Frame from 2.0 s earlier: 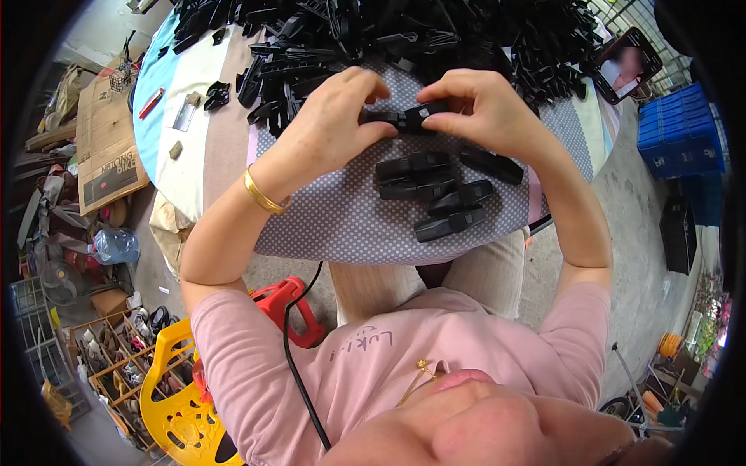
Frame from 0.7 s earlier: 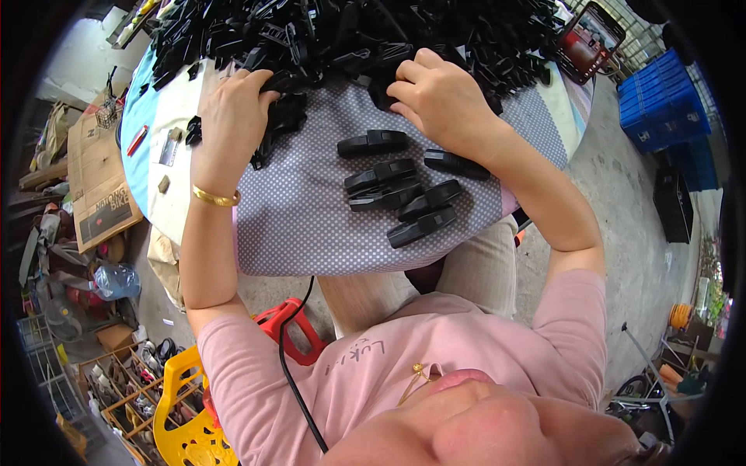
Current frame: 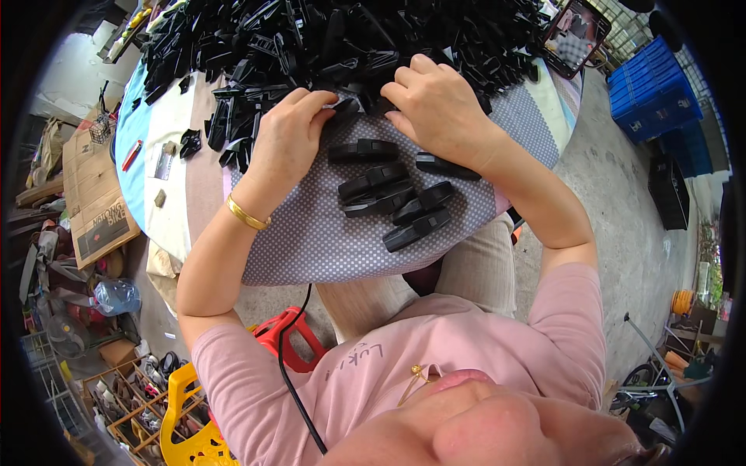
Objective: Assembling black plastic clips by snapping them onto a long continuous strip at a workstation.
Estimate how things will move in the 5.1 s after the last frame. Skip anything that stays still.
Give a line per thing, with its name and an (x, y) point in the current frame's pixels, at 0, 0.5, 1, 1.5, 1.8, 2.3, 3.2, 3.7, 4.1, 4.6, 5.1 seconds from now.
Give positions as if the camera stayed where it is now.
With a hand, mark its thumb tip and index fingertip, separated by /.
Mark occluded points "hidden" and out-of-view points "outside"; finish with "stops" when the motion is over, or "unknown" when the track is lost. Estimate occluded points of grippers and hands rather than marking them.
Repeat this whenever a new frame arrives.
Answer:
black plastic clip: (342, 112) (347, 122) (358, 158) (335, 146) (343, 135) (353, 140) (374, 167) stops
black plastic clip: hidden hidden hidden hidden hidden hidden hidden (271, 61) (309, 91) (352, 128) (346, 143)
left hand: (326, 110)/(332, 99) (328, 136)/(334, 112) (350, 175)/(359, 155) (331, 146)/(347, 116) (336, 140)/(340, 120) (346, 152)/(341, 136) (302, 90)/(290, 55) (279, 66)/(273, 54) (274, 70)/(289, 60) (339, 140)/(340, 119) (356, 150)/(342, 133)
right hand: (391, 116)/(397, 102) (382, 99)/(364, 81) (370, 132)/(355, 115) (399, 141)/(385, 121) (380, 144)/(368, 119) (374, 145)/(364, 125) (366, 111)/(370, 93) (364, 102)/(351, 91) (382, 139)/(372, 127) (414, 128)/(402, 111) (398, 126)/(391, 108)

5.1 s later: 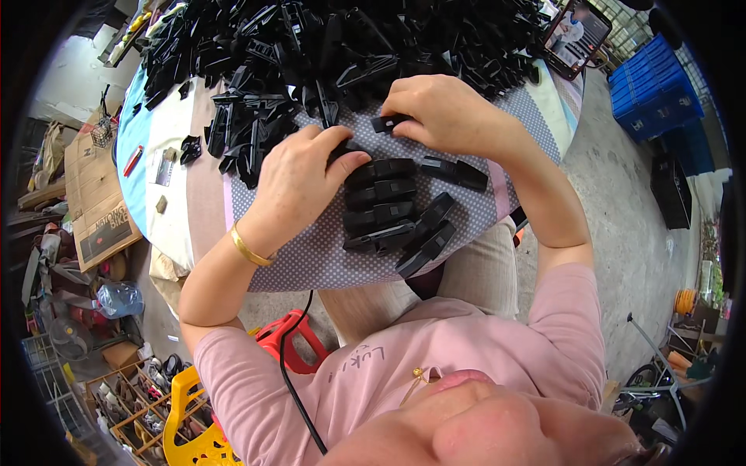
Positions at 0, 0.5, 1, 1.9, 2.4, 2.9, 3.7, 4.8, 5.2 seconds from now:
black plastic clip: (379, 239) (379, 239) (379, 239) (379, 239) (379, 239) (379, 239) (379, 239) (379, 239) (382, 260)
black plastic clip: (345, 149) (356, 145) (361, 139) (368, 158) stops
black plastic clip: hidden hidden hidden (346, 129) (347, 137) (324, 145) (343, 129) (368, 185) (368, 185)
black plastic clip: hidden hidden hidden hidden hidden hidden hidden (322, 104) (348, 138)
left hand: (356, 156)/(341, 139) (340, 158)/(341, 137) (337, 155)/(330, 143) (332, 138)/(335, 122) (329, 141)/(336, 122) (311, 118)/(325, 113) (326, 142)/(321, 126) (331, 114)/(333, 85) (338, 146)/(345, 130)
right hand: (397, 130)/(391, 113) (383, 121)/(372, 103) (391, 134)/(383, 117) (387, 108)/(385, 93) (364, 121)/(340, 85) (383, 134)/(372, 116) (372, 126)/(366, 108) (364, 112)/(339, 81) (386, 134)/(387, 113)

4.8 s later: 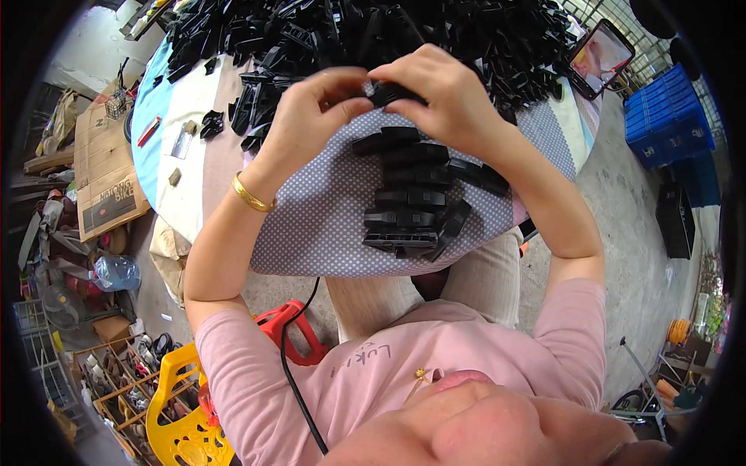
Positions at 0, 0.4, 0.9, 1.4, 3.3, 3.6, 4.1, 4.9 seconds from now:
black plastic clip: (400, 219) (400, 219) (400, 219) (400, 219) (400, 219) (421, 291) hidden hidden
black plastic clip: (451, 228) (451, 228) (451, 228) (451, 228) (451, 228) (461, 268) hidden hidden
black plastic clip: (410, 199) (410, 199) (410, 199) (410, 199) (410, 199) (424, 255) stops
black plastic clip: (417, 177) (417, 177) (417, 177) (417, 177) (417, 177) (433, 230) (434, 238) (434, 238)
black plastic clip: (415, 156) (415, 156) (415, 156) (415, 156) (415, 156) (427, 209) (423, 218) (423, 218)
black plastic clip: (386, 141) (386, 141) (386, 141) (386, 141) (386, 141) (404, 192) (397, 200) (397, 200)
black plastic clip: (356, 93) (376, 131) (385, 137) (388, 131) (384, 151) (389, 176) stops
black plastic clip: hidden hidden hidden hidden (312, 51) (321, 45) (376, 107) (385, 124)
left hand: (363, 104)/(366, 77) (365, 137)/(373, 122) (376, 149)/(377, 131) (371, 140)/(362, 125) (317, 55)/(311, 40) (312, 58)/(306, 21) (364, 106)/(363, 73) (362, 136)/(356, 119)
right hand: (394, 107)/(376, 73) (412, 131)/(415, 111) (405, 122)/(396, 116) (402, 133)/(391, 112) (386, 126)/(368, 109) (397, 156)/(377, 143) (407, 132)/(398, 111) (416, 124)/(410, 106)

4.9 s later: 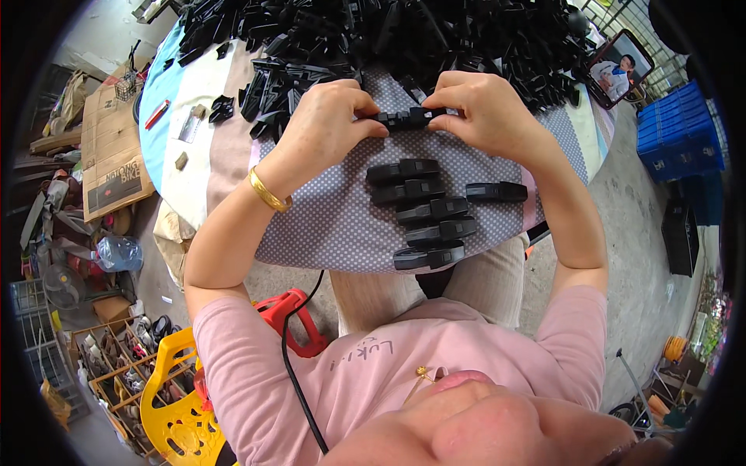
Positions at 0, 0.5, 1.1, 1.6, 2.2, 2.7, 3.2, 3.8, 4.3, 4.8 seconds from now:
black plastic clip: (402, 118) (401, 128) (417, 159) stops
black plastic clip: hidden hidden (322, 53) (397, 114) (390, 107) (399, 108) (402, 115) (405, 120) (432, 151) (432, 151)
left hand: (377, 128)/(371, 110) (384, 137)/(380, 122) (306, 58)/(304, 50) (380, 102)/(384, 95) (381, 125)/(385, 104) (379, 121)/(378, 101) (377, 124)/(374, 108) (382, 127)/(378, 111) (387, 119)/(386, 101) (298, 63)/(306, 40)
right hand: (433, 119)/(428, 101) (416, 129)/(411, 113) (405, 123)/(403, 113) (419, 99)/(412, 92) (420, 120)/(415, 99) (414, 115)/(412, 97) (418, 119)/(413, 102) (422, 122)/(419, 105) (426, 96)/(431, 82) (408, 97)/(406, 73)

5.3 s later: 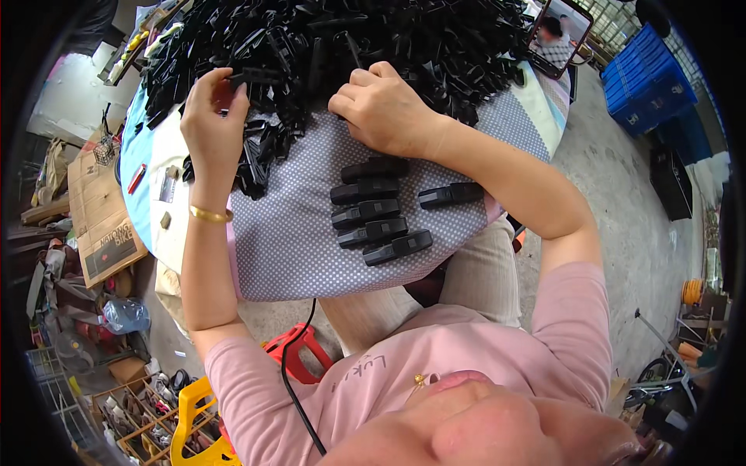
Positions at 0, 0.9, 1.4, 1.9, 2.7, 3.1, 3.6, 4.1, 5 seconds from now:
black plastic clip: (397, 247) (397, 247) (397, 247) (397, 247) (397, 247) (406, 270) hidden hidden hidden
black plastic clip: (372, 233) (372, 233) (372, 233) (372, 233) (372, 233) (379, 250) (380, 260) stops
black plastic clip: (366, 213) (366, 213) (366, 213) (366, 213) (366, 213) (376, 229) (376, 239) stops
black plastic clip: (365, 191) (365, 191) (365, 191) (365, 191) (365, 191) (374, 209) (377, 218) stops
black plastic clip: (374, 170) (374, 170) (374, 170) (374, 170) (374, 170) (394, 188) (399, 196) stops
black plastic clip: (239, 82) (325, 151) (344, 144) (353, 144) (343, 158) (360, 174) (386, 178) stops
black plastic clip: hidden hidden hidden hidden hidden hidden hidden (234, 101) (310, 153)
left hand: (237, 90)/(230, 73) (325, 160)/(325, 143) (325, 159)/(321, 144) (329, 160)/(324, 144) (279, 178)/(247, 130) (334, 134)/(285, 94) (258, 134)/(276, 109) (243, 104)/(236, 89) (308, 164)/(315, 149)
right hand: (350, 119)/(338, 110) (349, 160)/(336, 145) (361, 144)/(346, 128) (378, 141)/(369, 127) (347, 166)/(344, 146) (366, 182)/(370, 163) (361, 137)/(357, 130) (329, 154)/(305, 137) (352, 153)/(342, 134)

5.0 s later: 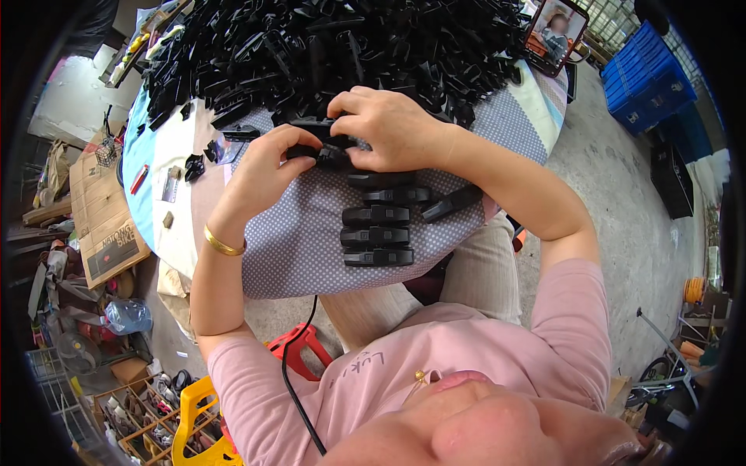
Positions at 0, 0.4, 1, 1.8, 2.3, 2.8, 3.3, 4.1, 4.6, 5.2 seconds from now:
black plastic clip: (309, 153) (340, 159) (342, 151) (340, 155) (351, 174) stops
black plastic clip: (309, 126) (309, 126) (309, 126) (309, 126) (319, 132) (334, 154) (322, 152) (330, 155) (351, 163) (351, 163)
black plastic clip: hidden hidden hidden hidden hidden hidden hidden hidden (271, 126) (319, 141)
left hand: (307, 164)/(314, 148) (337, 166)/(335, 149) (334, 167)/(329, 150) (335, 168)/(329, 153) (313, 138)/(310, 116) (320, 167)/(320, 153) (321, 162)/(315, 147) (324, 165)/(317, 151) (261, 133)/(266, 114) (314, 153)/(299, 131)
right hand: (350, 152)/(341, 133) (372, 126)/(362, 116) (364, 157)/(351, 133) (363, 154)/(350, 139) (363, 115)/(348, 99) (345, 128)/(335, 117) (342, 141)/(321, 124) (351, 152)/(340, 141) (361, 119)/(343, 109) (369, 121)/(348, 109)

